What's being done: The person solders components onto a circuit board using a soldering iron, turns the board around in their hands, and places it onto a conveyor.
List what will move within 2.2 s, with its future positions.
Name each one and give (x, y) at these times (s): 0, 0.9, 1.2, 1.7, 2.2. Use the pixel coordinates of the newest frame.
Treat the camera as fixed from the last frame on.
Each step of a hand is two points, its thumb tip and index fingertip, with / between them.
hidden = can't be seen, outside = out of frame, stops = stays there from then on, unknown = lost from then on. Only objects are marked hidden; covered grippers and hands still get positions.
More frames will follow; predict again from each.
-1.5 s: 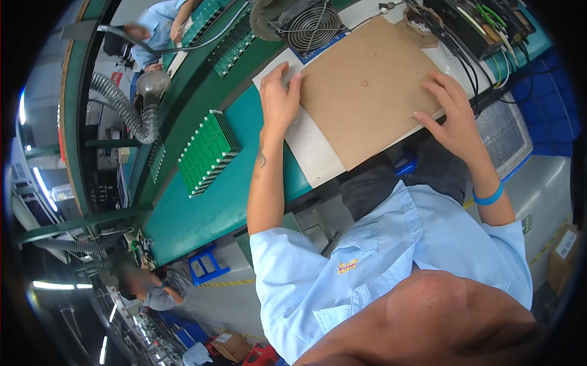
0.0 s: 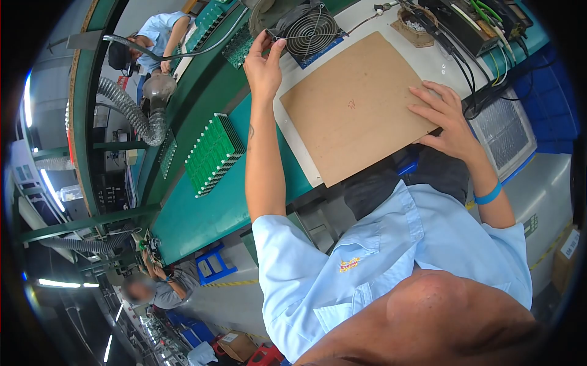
left hand: (282, 41)/(268, 33) (284, 58)/(264, 45) (282, 130)/(264, 116) (219, 195)/(213, 192) (188, 194)/(190, 193)
right hand: (416, 143)/(411, 108) (419, 152)/(415, 119) (420, 151)/(415, 118) (413, 154)/(405, 119) (394, 142)/(384, 117)

